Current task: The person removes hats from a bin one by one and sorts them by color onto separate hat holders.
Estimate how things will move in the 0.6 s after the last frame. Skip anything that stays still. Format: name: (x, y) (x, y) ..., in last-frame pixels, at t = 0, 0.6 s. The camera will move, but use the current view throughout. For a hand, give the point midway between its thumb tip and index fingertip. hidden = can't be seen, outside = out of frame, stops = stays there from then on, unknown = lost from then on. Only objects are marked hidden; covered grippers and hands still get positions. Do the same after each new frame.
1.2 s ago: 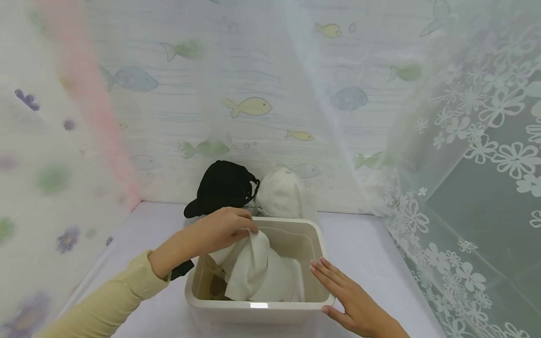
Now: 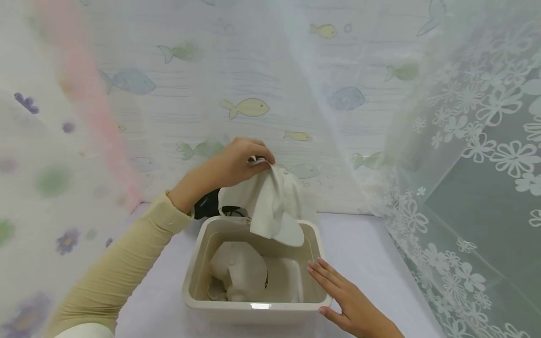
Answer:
white baseball cap: (266, 200) (283, 156)
left hand: (269, 167) (299, 125)

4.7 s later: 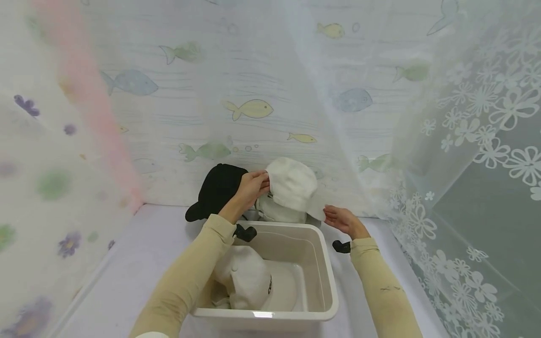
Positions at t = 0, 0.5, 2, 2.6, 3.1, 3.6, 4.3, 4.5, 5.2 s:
white baseball cap: (292, 185) (286, 185) (285, 194) stops
left hand: (264, 172) (257, 172) (259, 190) (250, 195) (250, 194) (251, 195) (254, 218) (246, 226) (232, 261)
right hand: (322, 207) (319, 205) (321, 211) (320, 213) (317, 214) (323, 204) (311, 235) (309, 258) (305, 284)

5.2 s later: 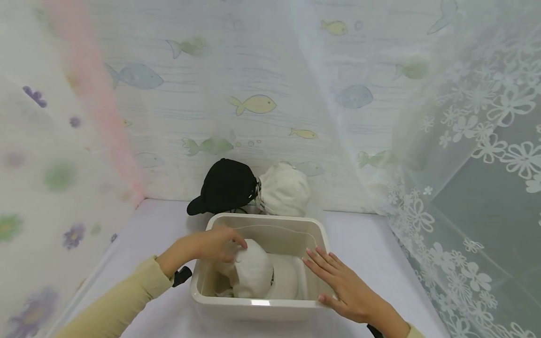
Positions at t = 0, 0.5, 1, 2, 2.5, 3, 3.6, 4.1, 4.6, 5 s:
off-white baseball cap: (255, 269) (256, 270) (260, 273) (252, 271) (242, 267) (242, 254) (260, 207) (277, 161) (288, 141) (292, 155)
left hand: (237, 253) (238, 260) (241, 265) (240, 255) (239, 244) (246, 221) (257, 170) (278, 123) (292, 104) (294, 120)

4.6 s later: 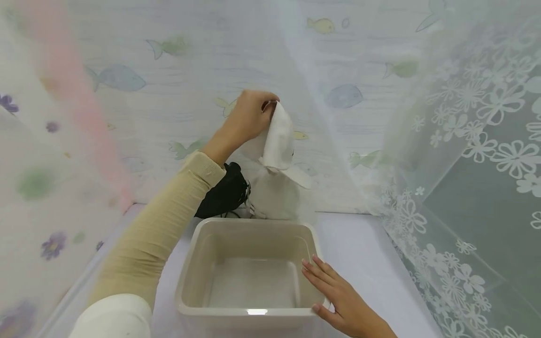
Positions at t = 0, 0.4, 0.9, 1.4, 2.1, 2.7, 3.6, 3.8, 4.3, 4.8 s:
off-white baseball cap: (275, 144) (279, 158) (284, 166) (292, 173) (296, 187) (297, 188) (297, 187) (297, 187) (291, 181) (290, 180)
left hand: (277, 105) (280, 122) (281, 135) (290, 146) (294, 167) (294, 166) (291, 165) (291, 163) (266, 154) (262, 181)

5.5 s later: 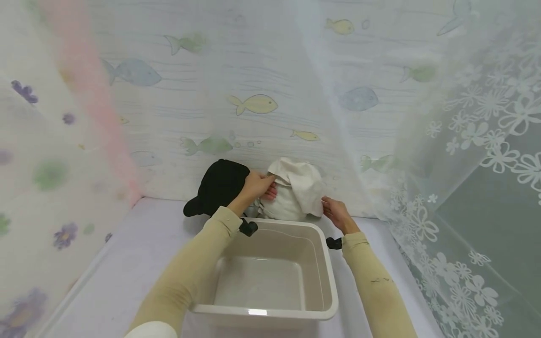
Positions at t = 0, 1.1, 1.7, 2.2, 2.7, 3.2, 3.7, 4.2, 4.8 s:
off-white baseball cap: (300, 181) (298, 176) (297, 184) (297, 186) (296, 182) (293, 186) (289, 191) stops
left hand: (274, 182) (264, 165) (254, 178) (269, 174) (270, 172) (266, 178) (259, 185) (258, 177) (258, 180)

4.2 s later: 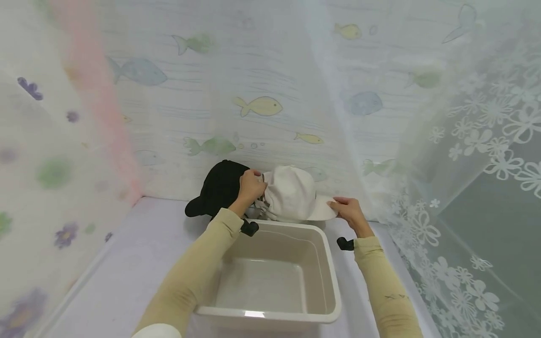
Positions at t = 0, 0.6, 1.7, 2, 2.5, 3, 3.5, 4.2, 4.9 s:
left hand: (261, 179) (261, 181) (260, 189) (262, 190) (262, 191) (259, 194) (260, 184) (263, 165) (261, 175)
right hand: (328, 201) (324, 207) (324, 208) (323, 208) (323, 208) (321, 210) stops

